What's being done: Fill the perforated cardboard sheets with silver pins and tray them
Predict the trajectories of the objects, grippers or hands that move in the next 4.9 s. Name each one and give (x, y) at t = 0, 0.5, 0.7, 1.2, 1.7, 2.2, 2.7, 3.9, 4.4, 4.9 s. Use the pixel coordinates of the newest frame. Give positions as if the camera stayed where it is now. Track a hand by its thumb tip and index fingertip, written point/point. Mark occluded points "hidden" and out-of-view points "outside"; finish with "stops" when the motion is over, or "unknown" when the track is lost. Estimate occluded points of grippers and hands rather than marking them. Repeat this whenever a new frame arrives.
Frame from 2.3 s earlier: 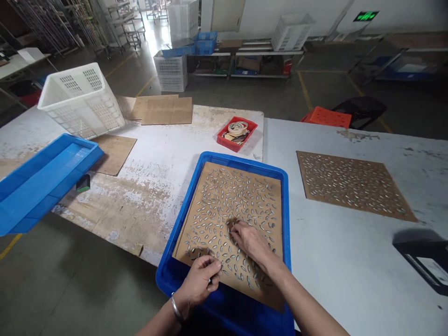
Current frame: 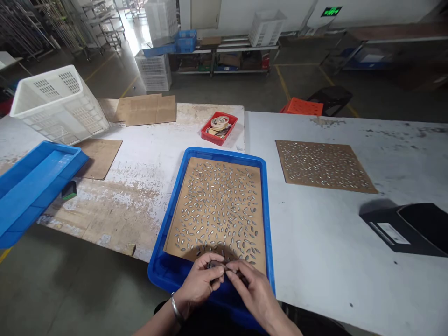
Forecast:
handful of silver pins: (213, 281) (222, 294) (218, 293) (208, 281) (210, 280) (220, 295) (207, 284) (212, 287) (215, 287) (207, 273)
silver pin: (225, 267) (235, 283) (231, 279) (224, 241) hidden hidden hidden hidden hidden hidden
left hand: (225, 267)/(222, 263) (236, 280)/(230, 279) (232, 278)/(225, 276) (215, 264)/(217, 264) (211, 257)/(219, 265) (218, 260)/(231, 279) (213, 265)/(212, 273) (215, 263)/(225, 278) (215, 261)/(221, 273) (209, 257)/(212, 262)
right hand: (232, 268)/(230, 269) (240, 288)/(237, 285) (235, 281)/(232, 282) (228, 240)/(226, 243) (228, 247)/(227, 249) (225, 282)/(227, 291) (218, 266)/(220, 274) (219, 276)/(214, 271) (218, 273)/(224, 284) (219, 233)/(220, 238)

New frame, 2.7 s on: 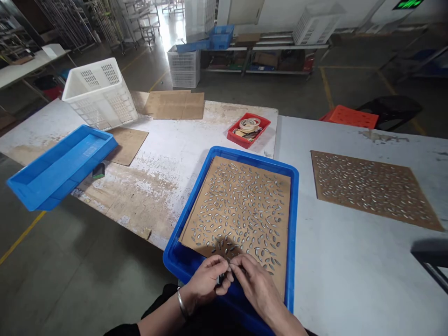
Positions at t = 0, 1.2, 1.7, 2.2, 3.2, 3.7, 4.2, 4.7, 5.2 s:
handful of silver pins: (221, 278) (226, 283) (228, 282) (222, 268) hidden hidden hidden hidden hidden
silver pin: hidden hidden hidden hidden hidden (245, 286) (236, 280) (207, 249) hidden
left hand: (230, 262)/(226, 269) (231, 260)/(239, 277) (232, 258)/(235, 272) (226, 253)/(226, 259) (240, 286)/(235, 282) (249, 290)/(245, 298) (235, 284)/(234, 288) (198, 262)/(195, 272) (209, 269)/(209, 267)
right hand: (234, 263)/(234, 271) (234, 273)/(228, 268) (233, 270)/(237, 282) (237, 232)/(237, 238) (237, 282)/(227, 278) (250, 290)/(248, 301) (239, 277)/(242, 289) (210, 249)/(210, 254) (217, 266)/(217, 270)

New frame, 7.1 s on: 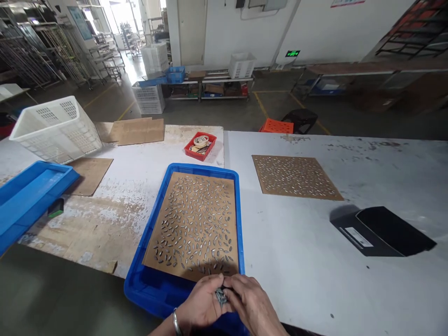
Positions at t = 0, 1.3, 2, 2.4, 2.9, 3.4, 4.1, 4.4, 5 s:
handful of silver pins: (221, 296) (212, 272) (206, 263) (204, 258) (204, 257) (206, 247) (208, 236) (201, 240) (209, 237)
silver pin: hidden hidden (219, 238) (222, 202) hidden hidden hidden hidden hidden
silver pin: hidden hidden hidden hidden hidden (218, 247) (226, 200) (223, 191) hidden
left hand: (222, 274)/(227, 283) (217, 256)/(213, 260) (218, 240)/(216, 244) (205, 238)/(206, 248) (206, 242)/(210, 244) (216, 241)/(211, 248) (209, 224)/(210, 226) (204, 225)/(205, 231) (212, 227)/(210, 228)
right hand: (228, 287)/(221, 287) (232, 225)/(233, 227) (221, 231)/(224, 239) (223, 202)/(222, 205) (218, 217)/(221, 223) (219, 247)/(218, 253) (227, 200)/(226, 201) (226, 192)/(223, 193) (220, 220)/(221, 226)

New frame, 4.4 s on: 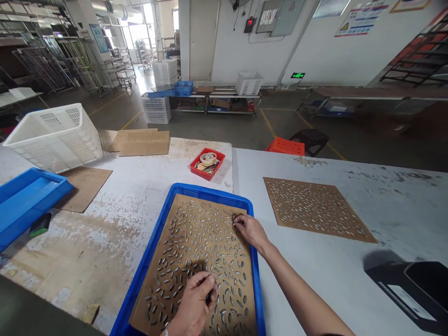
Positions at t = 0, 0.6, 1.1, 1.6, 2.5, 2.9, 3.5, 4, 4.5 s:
handful of silver pins: (209, 298) (220, 296) (218, 297) (217, 298) (215, 289) (213, 286) (210, 279) (218, 291) (208, 283)
silver pin: hidden hidden (227, 273) (242, 222) hidden hidden hidden hidden hidden
silver pin: hidden hidden hidden hidden (220, 269) (222, 217) hidden hidden hidden
left hand: (214, 277)/(214, 280) (225, 282)/(221, 279) (229, 275)/(226, 277) (216, 276)/(215, 286) (219, 268)/(218, 272) (215, 273)/(215, 271) (200, 257)/(213, 258) (215, 272)/(221, 274) (207, 264)/(211, 264)
right hand: (238, 223)/(234, 223) (234, 272)/(235, 278) (229, 274)/(234, 286) (245, 222)/(243, 225) (222, 270)/(224, 280) (225, 217)/(224, 221) (217, 265)/(213, 267) (226, 284)/(222, 288) (223, 235)/(225, 243)

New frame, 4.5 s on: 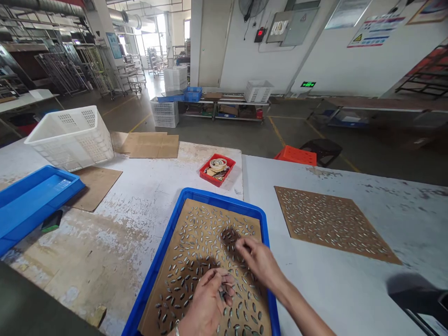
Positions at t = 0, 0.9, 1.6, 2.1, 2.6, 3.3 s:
handful of silver pins: (223, 293) (226, 295) (236, 281) (236, 284) (239, 290) (243, 300)
silver pin: hidden (228, 275) (255, 223) (256, 223) hidden hidden
silver pin: hidden hidden hidden hidden (259, 279) (257, 236)
left hand: (223, 274)/(225, 274) (226, 269)/(226, 279) (238, 259)/(234, 265) (241, 269)/(235, 268) (260, 284)/(252, 280) (248, 278)/(247, 277)
right hand: (237, 244)/(238, 252) (233, 274)/(233, 284) (260, 221)/(257, 224) (258, 225)/(256, 224) (263, 272)/(260, 280) (260, 235)/(259, 234)

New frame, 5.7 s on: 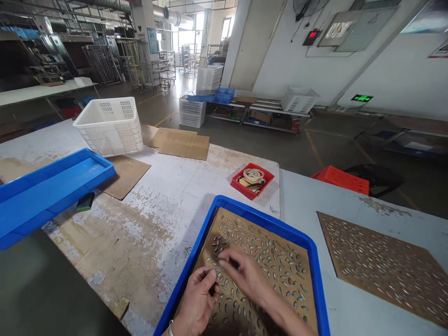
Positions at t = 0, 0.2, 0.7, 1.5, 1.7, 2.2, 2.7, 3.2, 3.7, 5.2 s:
handful of silver pins: hidden (223, 300) (218, 291) outside hidden hidden hidden hidden hidden hidden
brown cardboard sheet with pins: (253, 278) (253, 278) (253, 278) (253, 278) (253, 278) (253, 278) (253, 278) (253, 278) (253, 278) (239, 286)
silver pin: hidden (226, 276) (231, 214) hidden hidden hidden hidden hidden hidden hidden
right hand: (222, 254)/(222, 260) (227, 279)/(228, 288) (233, 214)/(232, 217) outside outside outside outside outside outside outside

